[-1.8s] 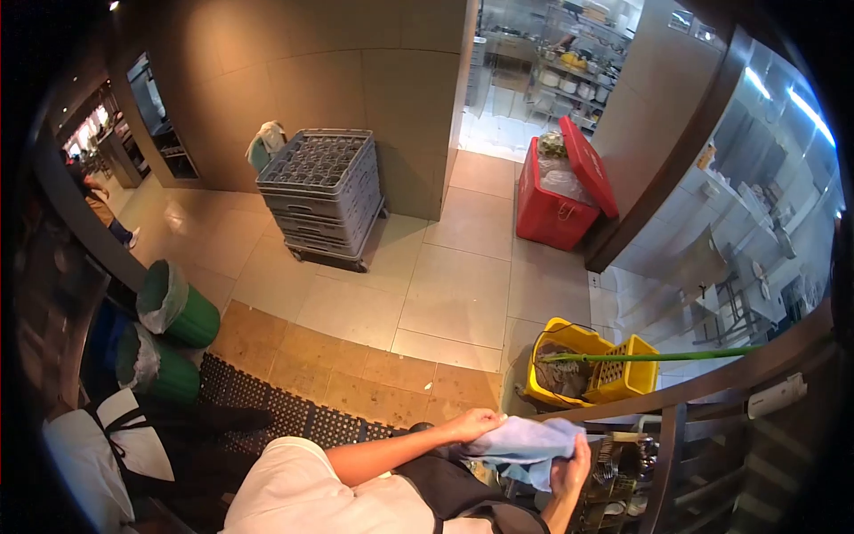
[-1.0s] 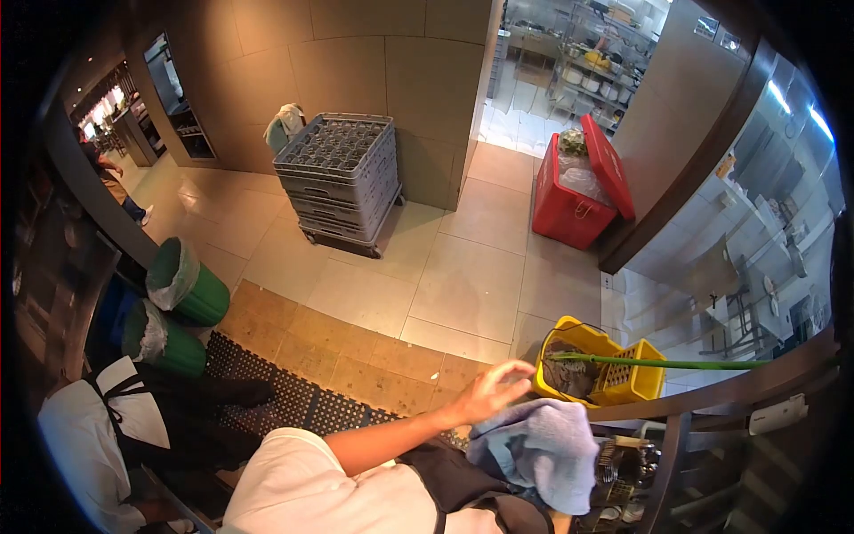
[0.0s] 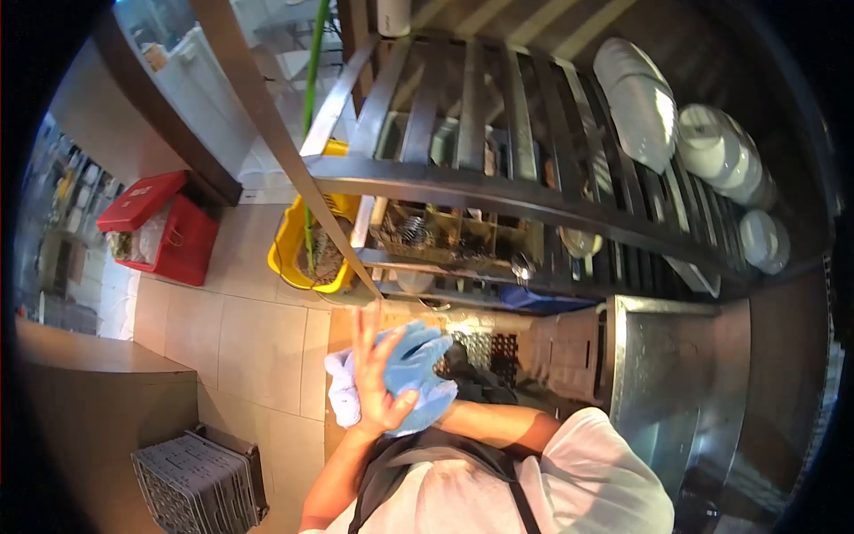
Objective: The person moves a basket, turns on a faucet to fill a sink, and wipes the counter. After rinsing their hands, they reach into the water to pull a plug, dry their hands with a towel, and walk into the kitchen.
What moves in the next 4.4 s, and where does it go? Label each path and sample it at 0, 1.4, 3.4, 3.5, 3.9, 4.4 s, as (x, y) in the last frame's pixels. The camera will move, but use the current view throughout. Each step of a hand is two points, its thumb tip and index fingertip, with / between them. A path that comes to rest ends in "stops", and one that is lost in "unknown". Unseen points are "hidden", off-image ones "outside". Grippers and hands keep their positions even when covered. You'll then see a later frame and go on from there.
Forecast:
light blue towel: (398, 379) (521, 476) (420, 392) (407, 373) (466, 380) hidden
left hand: (420, 392)/(399, 326) (535, 512)/(537, 480) (349, 429)/(334, 398) (343, 417)/(324, 390) (437, 493)/(458, 456) (346, 455)/(337, 423)
right hand: (365, 402)/(361, 384) (561, 464)/(562, 461) (379, 475)/(378, 440) (437, 432)/(431, 409) (416, 392)/(418, 361) unknown

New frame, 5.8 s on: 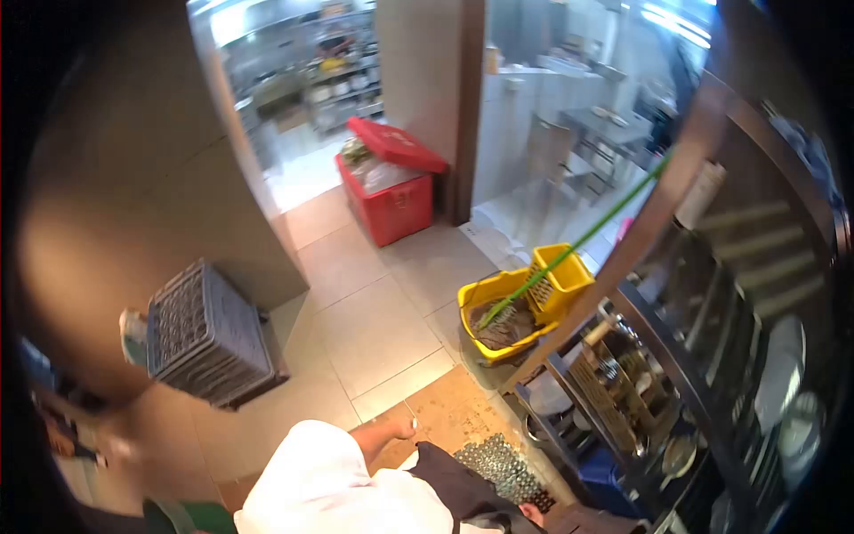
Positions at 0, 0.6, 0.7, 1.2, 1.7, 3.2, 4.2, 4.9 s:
left hand: (416, 433)/(413, 433) (403, 442)/(402, 445) (399, 432)/(398, 434) (403, 421)/(401, 426) (431, 418)/(430, 420) (607, 486)/(602, 485) outside/(664, 532) outside
right hand: (519, 505)/(524, 502) (516, 488)/(516, 486) (511, 492)/(511, 490) (500, 501)/(503, 503) (517, 515)/(517, 517) outside outside outside

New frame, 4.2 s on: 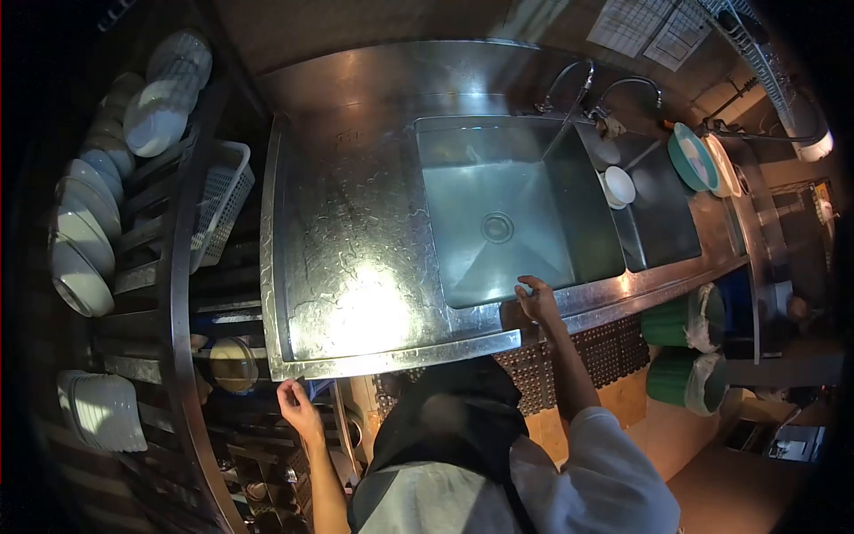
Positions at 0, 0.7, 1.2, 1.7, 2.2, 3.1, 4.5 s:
left hand: (295, 383)/(294, 382) (377, 220)/(352, 207) stops
right hand: (515, 286)/(519, 279) (494, 241)/(497, 236) (481, 227)/(484, 225) (492, 236)/(492, 233) (473, 233)/(473, 231) (487, 234)/(489, 229) (508, 232)/(507, 232)

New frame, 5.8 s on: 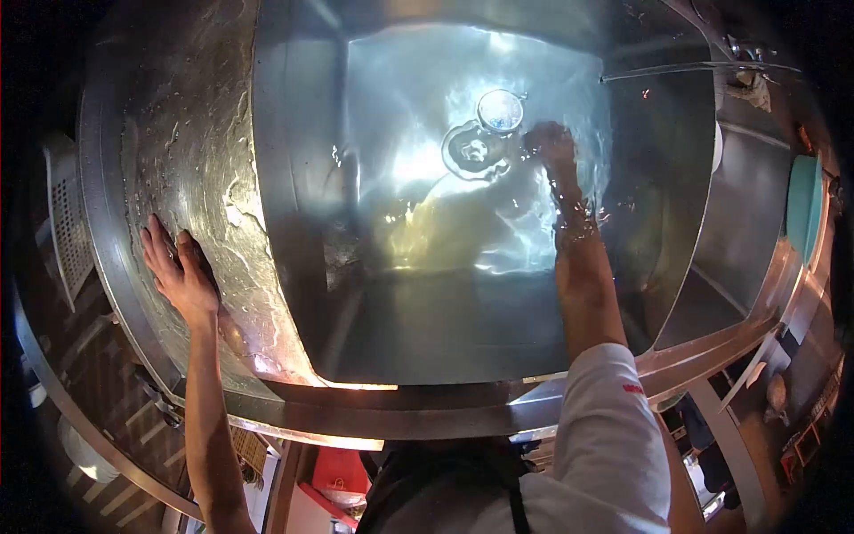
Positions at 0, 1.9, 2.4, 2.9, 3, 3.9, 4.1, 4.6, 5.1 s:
round whitish sink plug: (499, 111) (499, 111) (499, 111) (499, 111) (499, 111) (499, 111) (499, 111) (506, 143) (460, 169)
right hand: (530, 141)/(531, 133) (524, 169)/(530, 161) (527, 117)/(534, 109) outside outside (585, 43)/(567, 35) (567, 72)/(555, 73) (520, 119)/(512, 121) (458, 186)/(453, 164)

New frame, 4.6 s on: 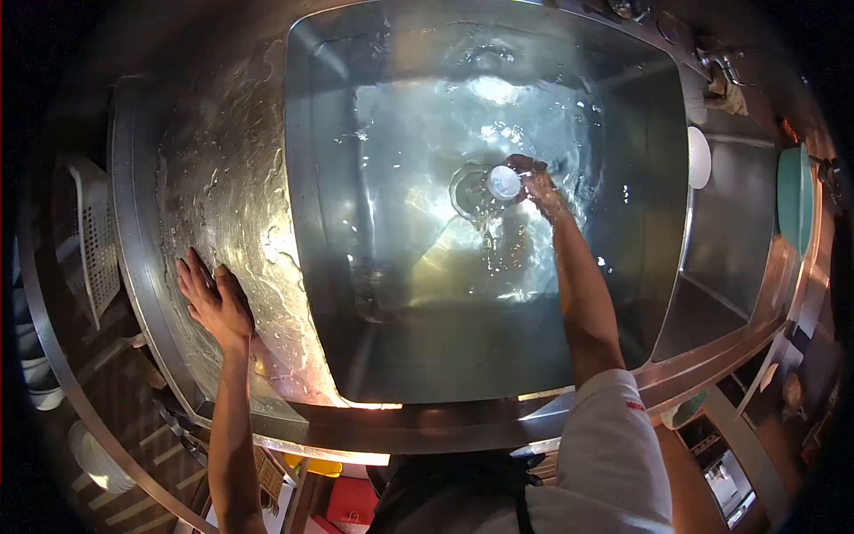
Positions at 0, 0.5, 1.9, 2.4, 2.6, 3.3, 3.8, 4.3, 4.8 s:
round whitish sink plug: (504, 183) (457, 211) (476, 190) (480, 189) (479, 191) (482, 189) (482, 189) (480, 190) (486, 193)
right hand: (513, 162)/(506, 163) (460, 227)/(456, 207) (472, 197)/(478, 192) (477, 194)/(481, 187) (473, 194)/(480, 177) (483, 193)/(482, 188) (475, 202)/(481, 191) (478, 190)/(481, 182) (525, 133)/(524, 127)

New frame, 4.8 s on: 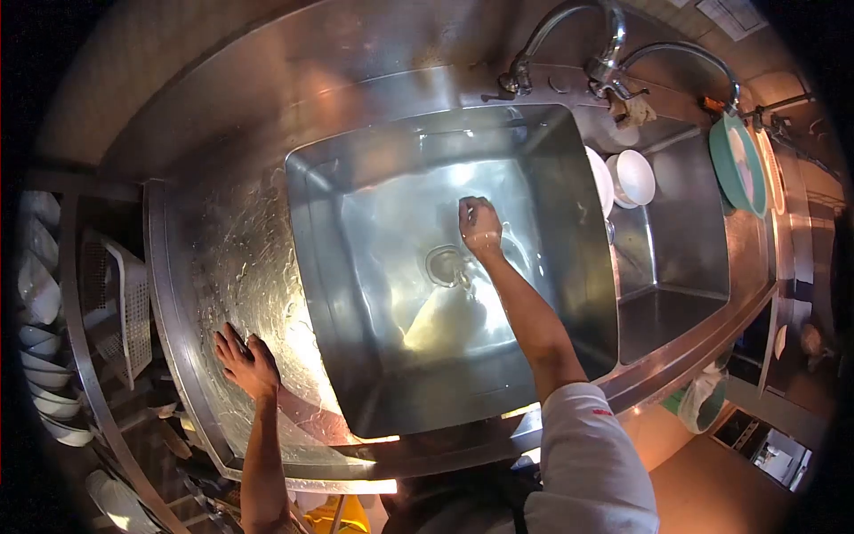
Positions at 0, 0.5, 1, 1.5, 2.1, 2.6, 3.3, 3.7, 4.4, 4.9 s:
chrome faucet lever handle: (508, 84) (514, 81) (514, 82) (513, 80) (512, 80) (512, 81) (519, 88) (523, 68) (522, 92) (522, 92)
right hand: (464, 210)/(463, 206) (498, 105)/(526, 78) (499, 110)/(526, 75) (489, 114)/(514, 79) (486, 122)/(514, 82) (478, 119)/(513, 82) (428, 288)/(422, 292) (515, 73)/(512, 64) (440, 396)/(452, 401) (404, 452)/(412, 442)

